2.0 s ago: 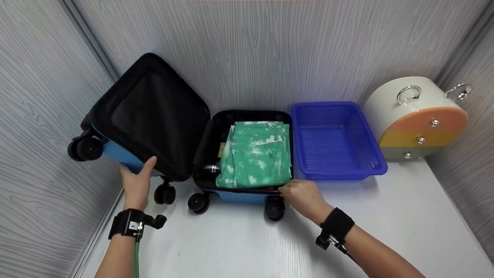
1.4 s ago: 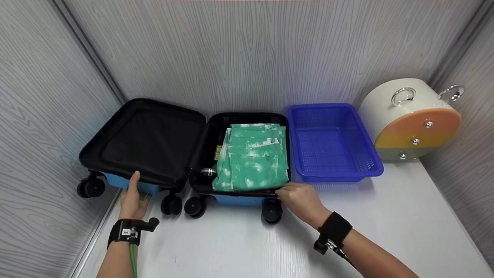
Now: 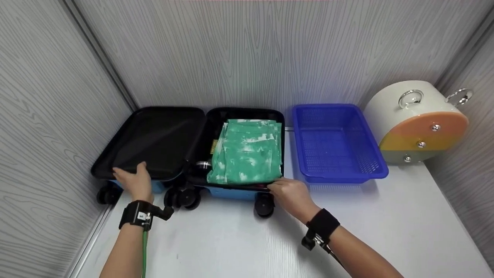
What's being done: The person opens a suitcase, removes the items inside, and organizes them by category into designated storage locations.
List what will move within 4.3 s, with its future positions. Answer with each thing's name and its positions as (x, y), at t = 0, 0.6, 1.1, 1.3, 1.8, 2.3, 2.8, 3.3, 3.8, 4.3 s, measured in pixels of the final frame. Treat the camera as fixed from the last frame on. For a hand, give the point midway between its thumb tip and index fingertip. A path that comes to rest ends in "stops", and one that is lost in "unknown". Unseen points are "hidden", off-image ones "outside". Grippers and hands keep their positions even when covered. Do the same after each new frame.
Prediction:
green and white tie-dye garment: (247, 152) (247, 152) (248, 152) (248, 151) (248, 142) (248, 146) (248, 150) (250, 152) (253, 150) (257, 139)
left hand: (125, 160) (216, 156) (218, 157) (213, 155) (211, 150) (220, 157) (217, 157) (218, 159) (225, 156) (233, 144)
right hand: (265, 185) (267, 171) (266, 166) (263, 159) (262, 144) (273, 140) (268, 150) (271, 149) (272, 149) (279, 137)

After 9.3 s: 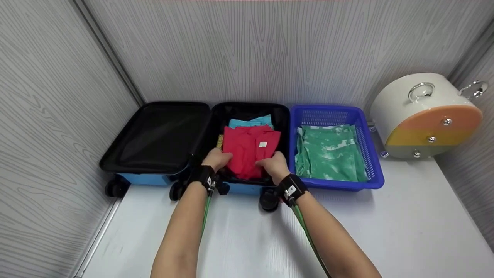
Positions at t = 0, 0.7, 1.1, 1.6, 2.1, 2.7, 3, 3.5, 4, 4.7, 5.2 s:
folded red shirt: (250, 151) (250, 152) (249, 148) (257, 136) (289, 132) (326, 139) (331, 140) (330, 148) (330, 152) stops
left hand: (224, 155) (226, 151) (223, 143) (234, 129) (266, 129) (302, 138) (306, 138) (305, 144) (307, 160) (302, 161) (265, 138)
right hand: (259, 156) (263, 153) (265, 146) (273, 132) (306, 129) (341, 134) (345, 136) (346, 143) (347, 146) (341, 155) (320, 138)

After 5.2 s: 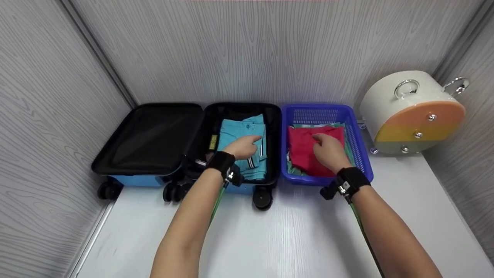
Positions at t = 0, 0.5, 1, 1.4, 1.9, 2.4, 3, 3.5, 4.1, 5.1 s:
light blue shorts with striped trim: (242, 148) (242, 148) (238, 148) (239, 147) (240, 146) (240, 147) (242, 136) (269, 126) (307, 130) (318, 142)
left hand: (256, 137) (218, 141) (217, 152) (217, 157) (224, 161) (218, 154) (218, 139) (245, 130) (280, 133) (293, 142)
right hand: (311, 136) (268, 135) (258, 145) (257, 150) (250, 157) (255, 152) (258, 140) (287, 133) (324, 137) (339, 148)

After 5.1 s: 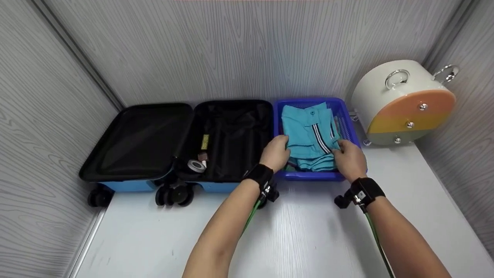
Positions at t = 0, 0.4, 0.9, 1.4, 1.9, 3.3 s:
left hand: (286, 138) (291, 151) (290, 156) (286, 155) (257, 167) (239, 177)
right hand: (332, 142) (334, 141) (323, 157) (324, 158) (327, 153) (396, 74)

